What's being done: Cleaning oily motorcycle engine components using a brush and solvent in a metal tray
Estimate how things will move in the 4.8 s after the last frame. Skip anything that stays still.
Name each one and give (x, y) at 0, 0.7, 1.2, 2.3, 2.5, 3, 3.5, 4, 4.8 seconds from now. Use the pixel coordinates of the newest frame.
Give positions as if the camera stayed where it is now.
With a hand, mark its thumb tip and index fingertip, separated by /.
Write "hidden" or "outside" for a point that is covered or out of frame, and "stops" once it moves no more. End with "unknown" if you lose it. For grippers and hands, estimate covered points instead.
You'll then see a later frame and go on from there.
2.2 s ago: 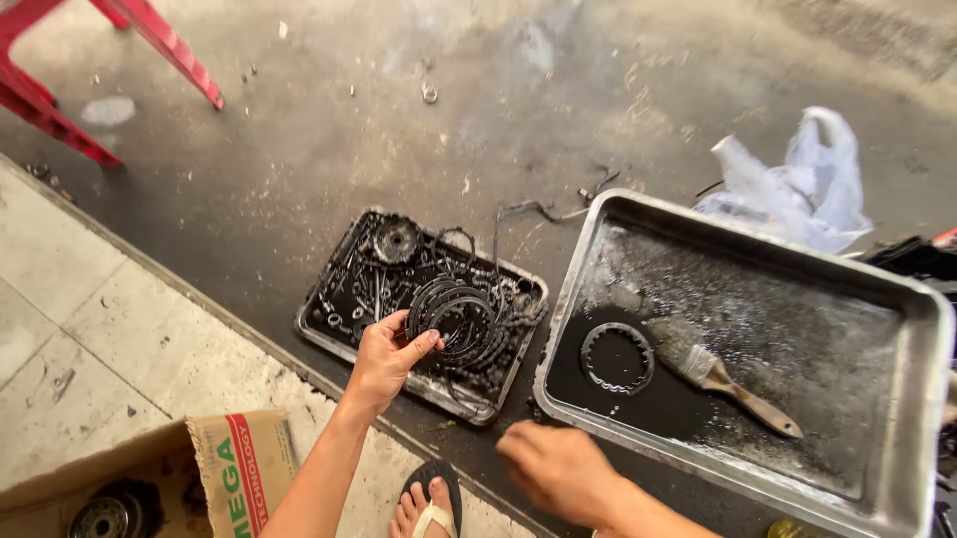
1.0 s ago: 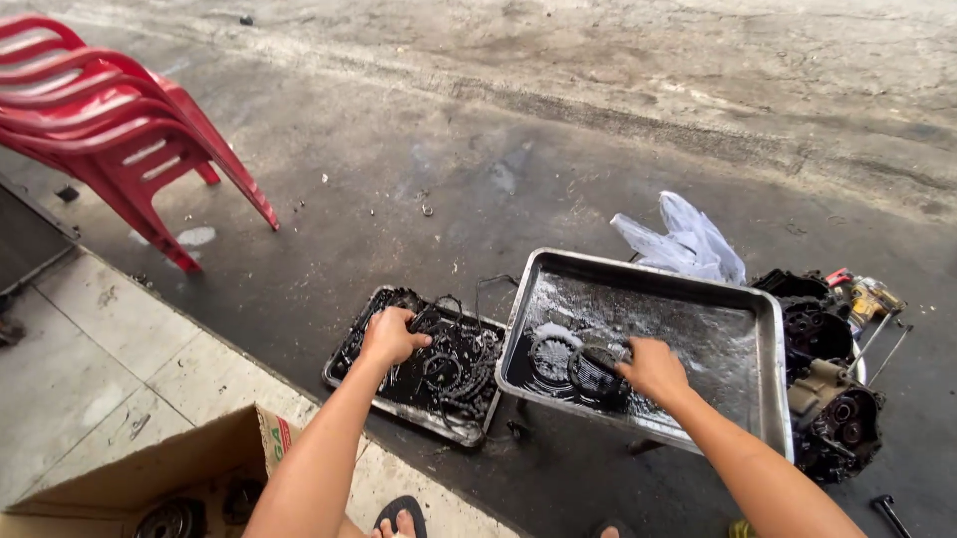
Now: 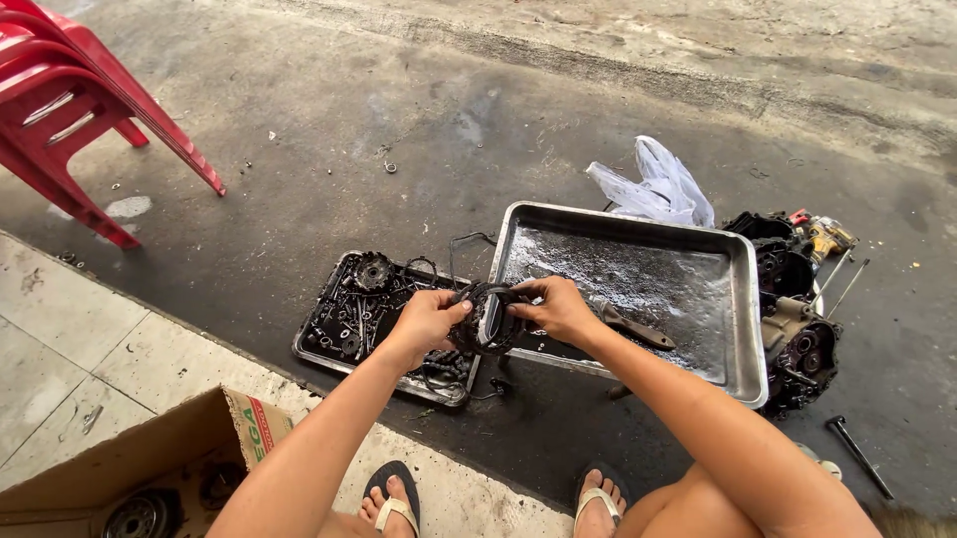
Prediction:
stack of toothed clutch plates: (490, 317) (529, 320) (509, 310) (491, 310) (476, 301) (520, 314) (549, 299) stops
thin dark steel rings: hidden hidden hidden hidden hidden (462, 279) (471, 423) stops
left hand: (470, 305)/(472, 310) (440, 273)/(447, 269) (469, 312)/(465, 303) (462, 298)/(465, 296) (444, 292)/(447, 293) (439, 290)/(440, 292) (455, 374)/(451, 363) (416, 352)/(435, 330) (397, 324)/(391, 316)
right hand: (510, 313)/(508, 294) (542, 313)/(541, 299) (534, 304)/(536, 290) (513, 317)/(512, 300) (522, 319)/(510, 288) (524, 327)/(524, 299) (519, 346)/(506, 334) (471, 400)/(449, 398) (431, 269)/(433, 264)

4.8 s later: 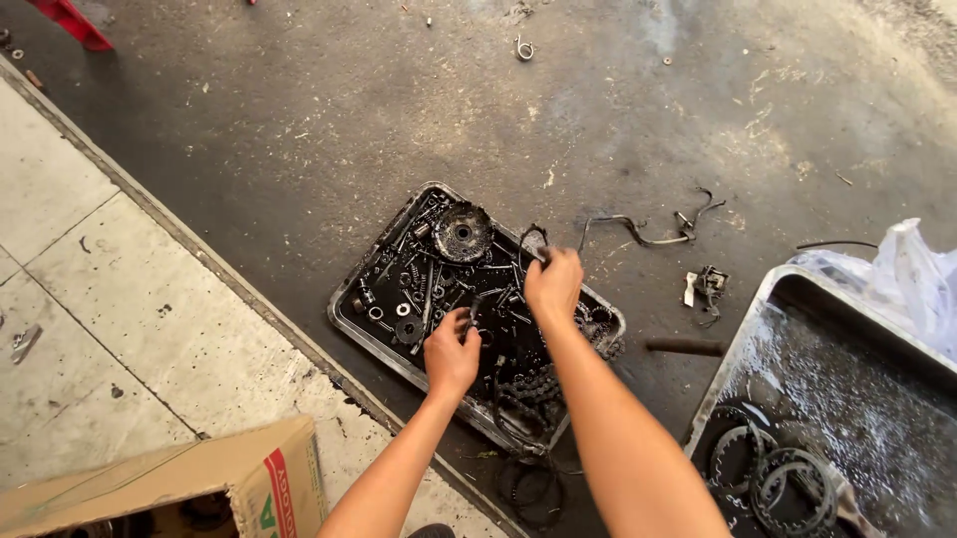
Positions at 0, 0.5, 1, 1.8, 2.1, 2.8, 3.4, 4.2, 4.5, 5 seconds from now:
wooden-handled paintbrush: (852, 511) (852, 511) (852, 511) (852, 511) (850, 505) (826, 470) (859, 462) (893, 462) (918, 490) outside
bunch of dark metal rings: (535, 248) (587, 444) (592, 493) stops
flat black sprocket: (408, 330) (408, 330) hidden hidden (492, 327) (458, 364) (469, 340) (482, 310) stops
left hand: (473, 334)/(465, 313) (532, 399)/(547, 388) (457, 275)/(435, 262) (406, 315)/(404, 296) (479, 306)/(509, 311) (459, 378)/(457, 368) (532, 325)/(508, 337) (574, 306)/(595, 279) (593, 314)/(594, 296) (750, 362)/(733, 368)
right hand: (537, 264)/(539, 254) (605, 455)/(611, 437) outside/(570, 505) outside/(579, 527) outside/(894, 517) (871, 531)/(884, 485) (942, 513)/(946, 466) (936, 496)/(925, 465) (914, 510)/(900, 481) outside

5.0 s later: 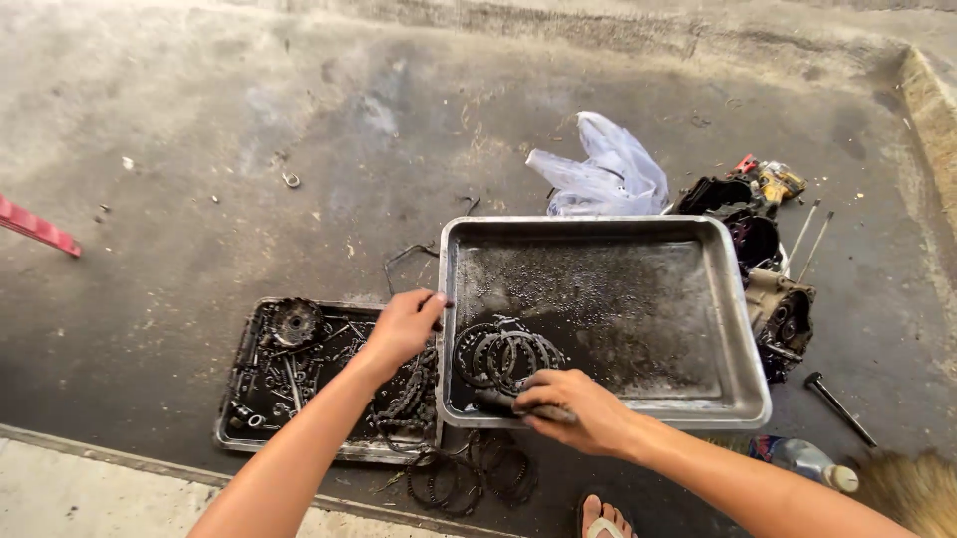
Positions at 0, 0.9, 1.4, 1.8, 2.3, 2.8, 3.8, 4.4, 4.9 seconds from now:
wooden-handled paintbrush: (523, 407) (580, 363) (552, 366) (568, 397) (556, 360) (574, 394) (578, 362) (578, 367) (594, 381)
small metal gear: hidden (530, 360) (506, 360) (501, 348) (508, 356) (513, 346) (525, 362) (530, 363) (481, 282)
left hand: (439, 300)/(448, 310) (499, 323)/(538, 336) (475, 315)/(517, 335) (470, 307)/(511, 323) (478, 316)/(514, 334) (515, 324)/(517, 325) (482, 316)/(536, 337) (514, 327)/(539, 349) (486, 307)/(492, 301)
right hand: (532, 423)/(517, 408) (584, 379)/(579, 366) (559, 386)/(554, 377) (574, 417)/(571, 409) (564, 377)/(558, 368) (573, 409)/(573, 401) (581, 378)/(578, 369) (590, 385)/(583, 377) (592, 396)/(595, 387)

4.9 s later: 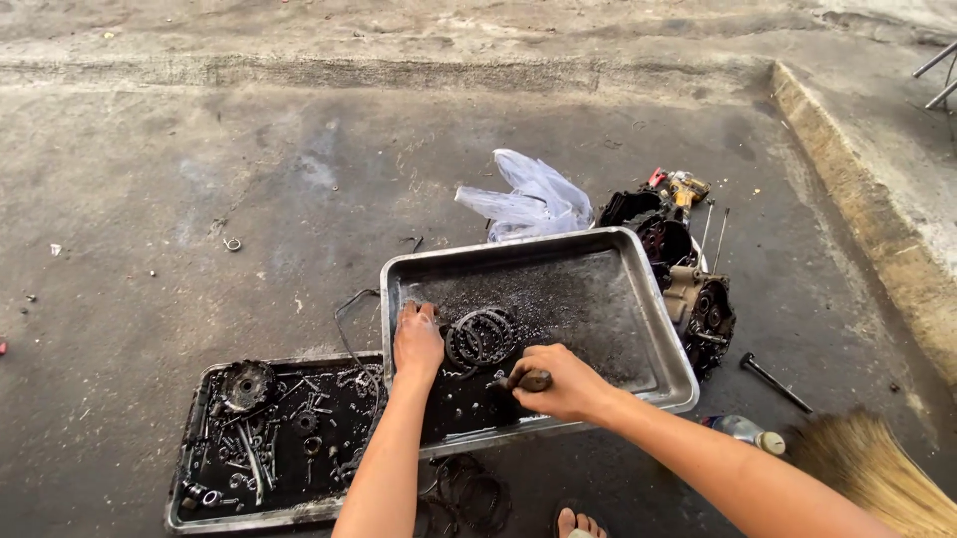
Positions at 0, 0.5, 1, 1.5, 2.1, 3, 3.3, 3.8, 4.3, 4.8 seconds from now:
wooden-handled paintbrush: (519, 383) (523, 385) (516, 380) (532, 335) (522, 328) (499, 349) (509, 387) (502, 372) (511, 348) (513, 316)
stack of toothed clutch plates: (481, 338) (483, 342) (469, 337) (474, 325) (477, 324) (489, 343) (448, 327) (463, 325) (465, 322) (477, 339)
small metal gear: (414, 309) (412, 319) (411, 328) (408, 339) stops
left hand: (426, 333)/(431, 327) (470, 339)/(456, 325) (454, 322)/(449, 313) (458, 327)/(455, 328) (473, 348)/(463, 332) (479, 355)/(467, 325) (434, 339)/(415, 315) (444, 338)/(432, 320) (448, 335)/(437, 314) (457, 339)/(455, 316)
right hand: (517, 396)/(519, 387) (521, 396)/(522, 392) (519, 392)/(516, 385) (524, 344)/(524, 336) (517, 339)/(517, 331) (509, 346)/(506, 336) (509, 403)/(508, 392) (495, 384)/(493, 374) (510, 358)/(509, 353) (505, 323)/(504, 317)

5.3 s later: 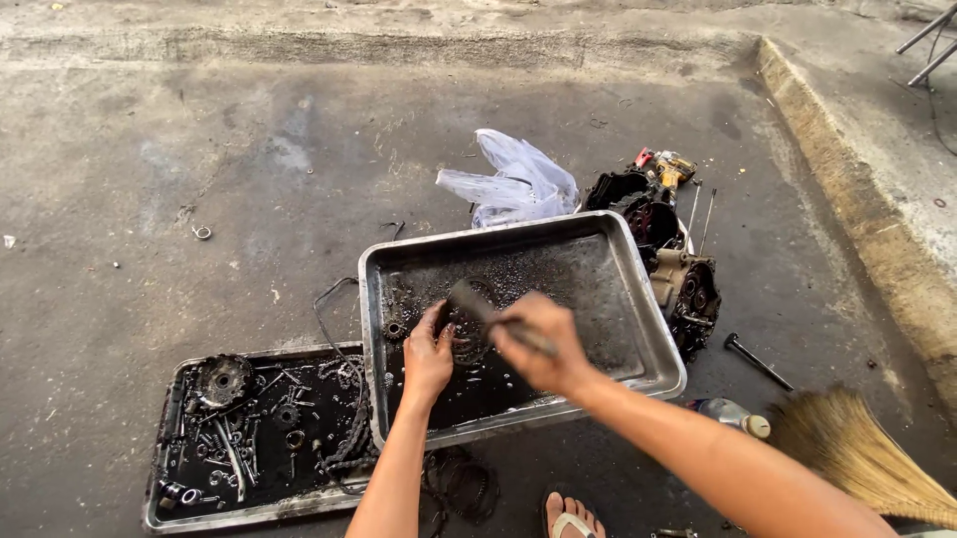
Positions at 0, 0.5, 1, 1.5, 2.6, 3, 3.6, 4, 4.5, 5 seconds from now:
wooden-handled paintbrush: (501, 320) (509, 347) (496, 318) (499, 359) (476, 342) (536, 308) (499, 343) (513, 329) (507, 363) (474, 349)
stack of toothed clutch plates: (468, 329) (446, 322) (449, 318) (450, 323) (466, 341) (462, 325) (457, 338) (441, 336) (440, 333) (451, 357)
left hand: (446, 329)/(443, 304) (422, 322)/(429, 314) (425, 319)/(432, 306) (424, 325)/(431, 310) (450, 338)/(457, 330) (431, 328)/(426, 312) (412, 315)/(445, 309) (422, 330)/(418, 307) (424, 329)/(417, 303) (448, 356)/(442, 312)
right hand: (493, 330)/(494, 326) (496, 358)/(498, 352) (504, 330)/(493, 329) (498, 375)/(498, 369) (476, 356)/(475, 353) (522, 309)/(524, 288) (494, 342)/(494, 339) (503, 342)/(501, 327) (509, 385)/(504, 370) (473, 364)/(468, 352)

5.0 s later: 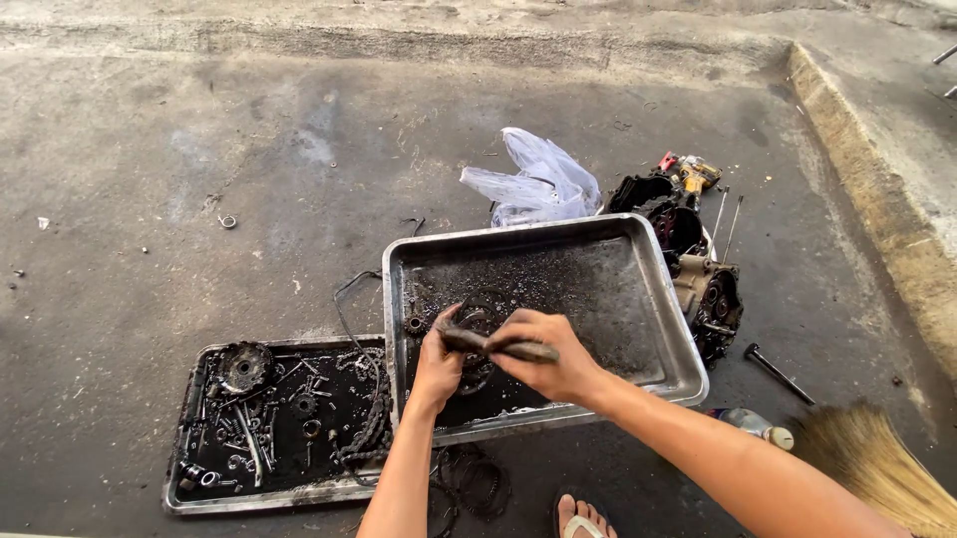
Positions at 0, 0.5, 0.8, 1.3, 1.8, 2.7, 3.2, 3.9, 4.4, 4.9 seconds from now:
wooden-handled paintbrush: (498, 347) (523, 310) (515, 347) (531, 333) (542, 296) (533, 308) (543, 310) (561, 357) (560, 372) (560, 372)
stack of toothed clutch plates: (471, 353) (474, 338) (470, 332) (456, 314) (475, 323) (469, 324) (470, 335) (452, 311) (472, 335) (461, 337)
plastic bottle of yellow solvent: (743, 427) (743, 427) (743, 427) (743, 427) (743, 427) (743, 427) (743, 427) (743, 427) (743, 427) outside
left hand: (468, 351)/(464, 307) (470, 338)/(463, 311) (452, 320)/(439, 303) (440, 316)/(426, 299) (466, 330)/(450, 292) (463, 333)/(450, 296) (463, 339)/(454, 297) (442, 324)/(419, 291) (469, 320)/(467, 289) (457, 330)/(471, 305)
right hand: (496, 361)/(492, 349) (515, 322)/(513, 314) (506, 359)/(508, 350) (521, 342)/(524, 338) (538, 308)/(535, 300) (527, 321)/(529, 311) (542, 321)/(542, 315) (567, 362)/(572, 351) (696, 484)/(740, 472) (717, 422)/(766, 420)

